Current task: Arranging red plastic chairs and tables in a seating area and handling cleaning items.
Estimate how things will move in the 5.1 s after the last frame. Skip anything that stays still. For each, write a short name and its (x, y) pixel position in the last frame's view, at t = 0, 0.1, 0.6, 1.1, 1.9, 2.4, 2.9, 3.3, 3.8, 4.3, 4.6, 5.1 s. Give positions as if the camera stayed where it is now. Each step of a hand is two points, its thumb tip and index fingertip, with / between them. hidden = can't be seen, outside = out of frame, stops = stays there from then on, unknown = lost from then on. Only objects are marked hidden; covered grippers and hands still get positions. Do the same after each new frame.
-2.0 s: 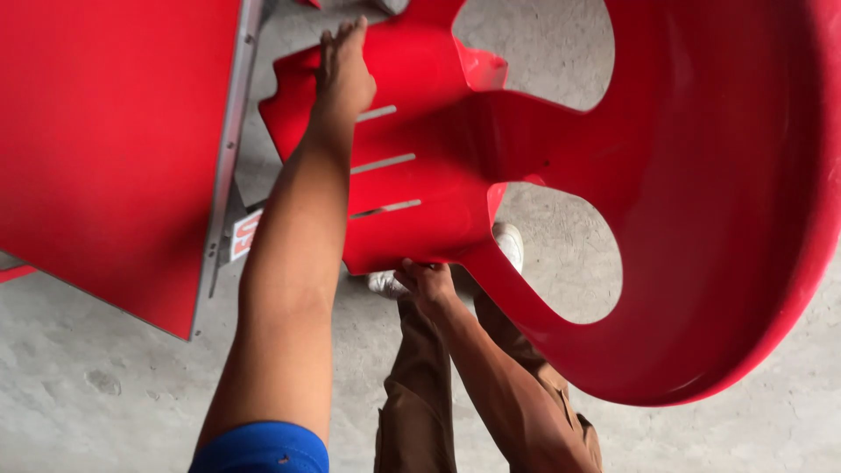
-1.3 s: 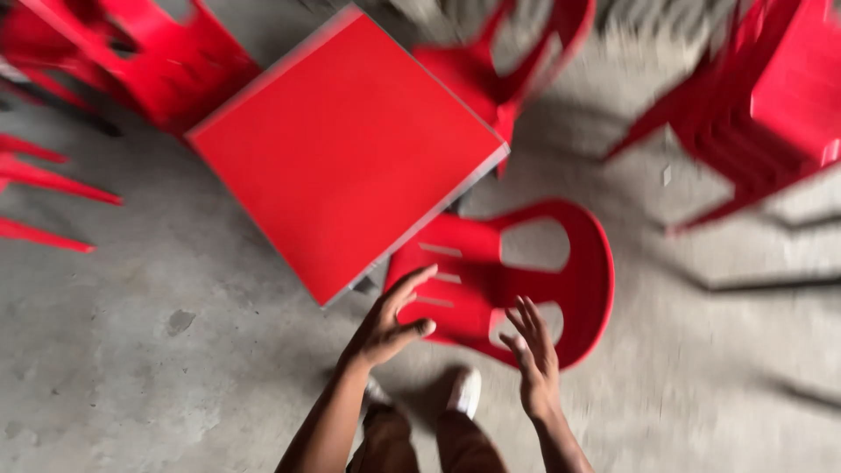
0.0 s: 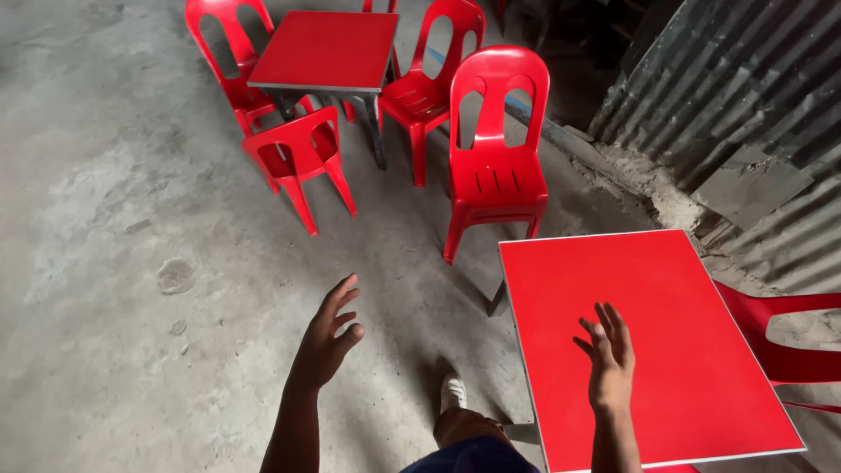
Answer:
red plastic chair with white spot: (495, 160) (495, 160) (495, 160) (495, 160) (496, 171) (548, 191) (567, 204) (571, 178) (571, 122) (526, 59) (458, 66) (414, 103)
left hand: (366, 331)/(353, 279) (379, 288)/(364, 245) (418, 174)/(408, 153) (447, 126)/(440, 109) (464, 185)/(453, 177) (508, 197)/(503, 185) (524, 207)/(519, 197) (523, 177)/(520, 170) (508, 123)/(489, 119) (462, 60)/(452, 57) (393, 70)/(391, 67) (343, 122)/(337, 114)
right hand: (600, 328)/(608, 306) (594, 289)/(601, 268) (564, 188)/(572, 182) (545, 157)/(556, 161) (548, 207)/(556, 211) (587, 229)/(587, 235) (601, 237)/(601, 245) (611, 220)/(605, 229) (626, 171)/(629, 182) (598, 116)/(604, 130) (533, 115)/(547, 133) (496, 139)/(506, 153)

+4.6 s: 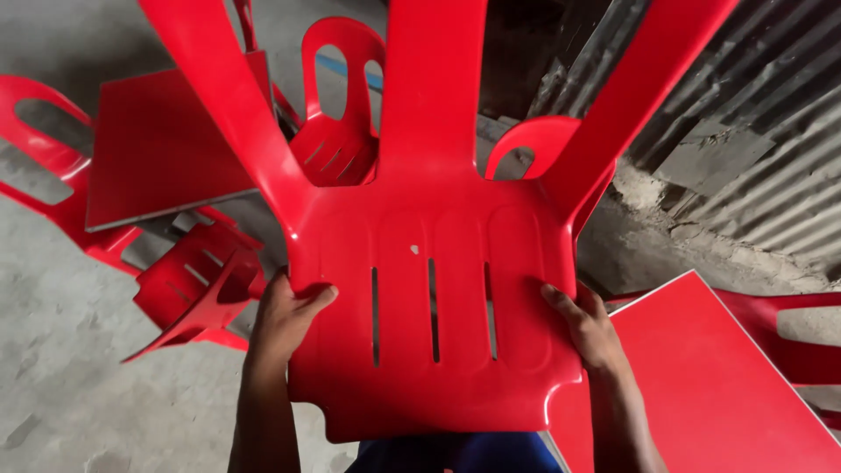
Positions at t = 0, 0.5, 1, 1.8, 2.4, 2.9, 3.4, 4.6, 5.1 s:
red plastic chair with white spot: (431, 250) (397, 367) outside outside outside outside outside outside outside
left hand: (334, 289)/(325, 273) (296, 446)/(277, 421) outside outside outside outside outside outside outside
right hand: (558, 289)/(571, 284) (536, 376)/(538, 352) outside outside outside outside outside outside outside/(501, 467)

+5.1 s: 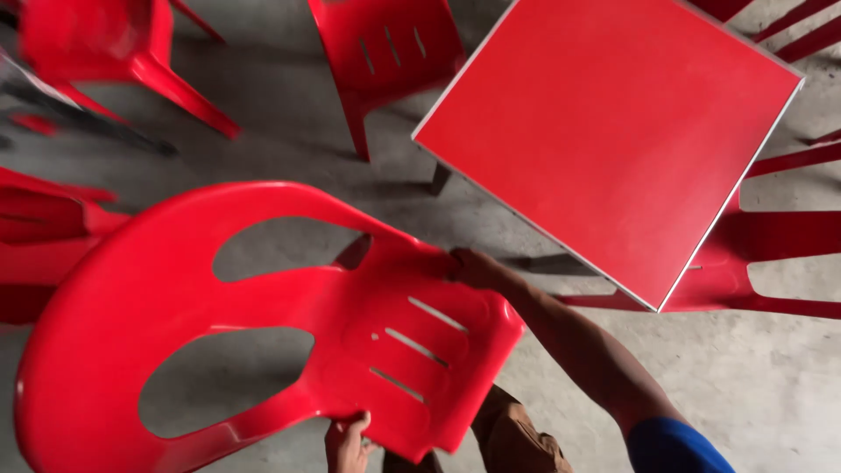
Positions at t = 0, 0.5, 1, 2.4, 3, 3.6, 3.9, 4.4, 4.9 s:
red plastic chair with white spot: (368, 328) (398, 286) (437, 301) (462, 294) stops
red plastic chair: (388, 42) (388, 42) (388, 42) (388, 42) (388, 42) (388, 42) (388, 42) (388, 42) outside
left hand: (366, 414)/(359, 402) (432, 362)/(416, 357) (489, 372)/(481, 368) outside outside outside outside outside outside
right hand: (451, 291)/(447, 260) (440, 278)/(432, 249) (466, 251)/(448, 222) (211, 446)/(211, 358) (197, 185)/(223, 129) outside outside outside outside

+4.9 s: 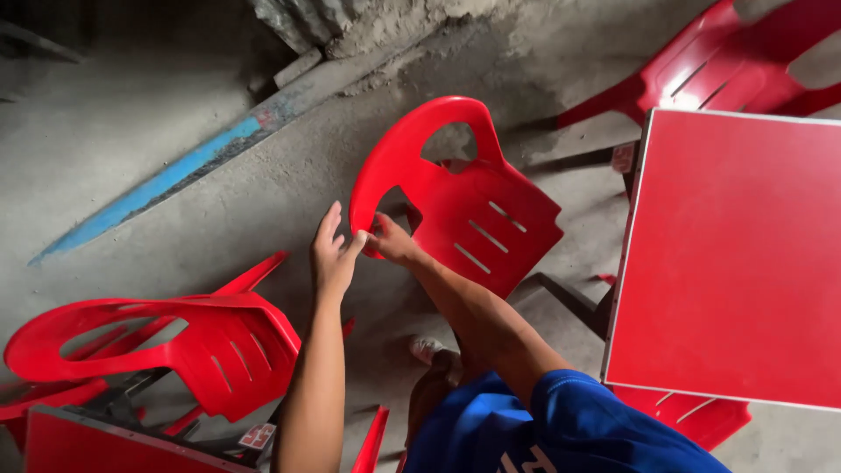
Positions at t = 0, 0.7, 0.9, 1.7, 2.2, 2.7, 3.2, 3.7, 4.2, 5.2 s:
red plastic chair: (467, 217) (506, 228) (528, 240) (533, 252) stops
left hand: (364, 235)/(338, 205) (420, 216)/(408, 205) (462, 230)/(459, 224) (362, 435)/(321, 323) outside outside outside outside outside outside
right hand: (360, 235)/(364, 215) (411, 268)/(412, 257) (442, 287)/(443, 269) (490, 343)/(495, 285) (481, 468)/(466, 421) (543, 384)/(530, 352) outside outside outside outside

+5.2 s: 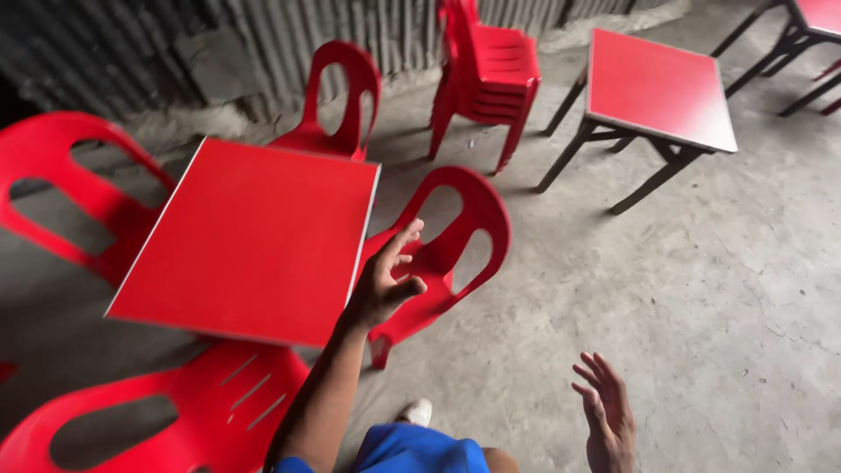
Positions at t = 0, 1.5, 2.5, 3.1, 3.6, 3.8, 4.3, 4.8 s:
red plastic chair: (493, 53) (493, 53) (470, 71) (491, 27) outside outside outside outside
left hand: (418, 287)/(417, 221) (548, 4)/outside (478, 99)/(468, 112) (498, 43)/(493, 54) outside outside outside outside
right hand: (589, 385)/(598, 355) (641, 9)/(629, 11) (493, 29)/(491, 27) outside/(512, 3) outside outside outside outside

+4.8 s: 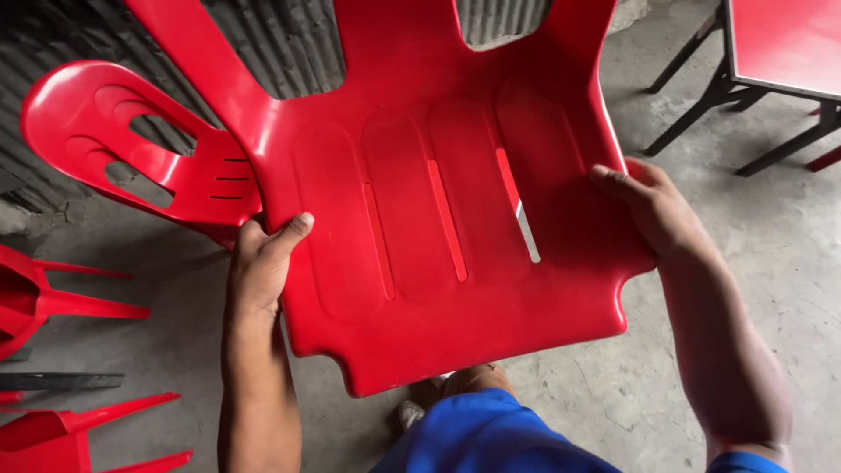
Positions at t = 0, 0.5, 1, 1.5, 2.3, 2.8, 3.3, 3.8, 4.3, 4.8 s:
red plastic chair: (440, 177) (653, 121) (726, 31) outside (529, 49) (484, 117) (473, 144) (482, 111) stops
left hand: (306, 212)/(309, 208) (551, 140)/(540, 138) (630, 41)/(617, 55) outside (488, 48)/(468, 48) (449, 98)/(447, 93) (442, 118)/(444, 118) (499, 72)/(474, 73) outside (529, 62)/(464, 73)
right hand: (603, 166)/(594, 165) (809, 127)/(775, 131) outside outside/(770, 3) (584, 69)/(581, 64) (506, 153)/(503, 155) (479, 183)/(477, 186) (518, 104)/(514, 106) outside outside

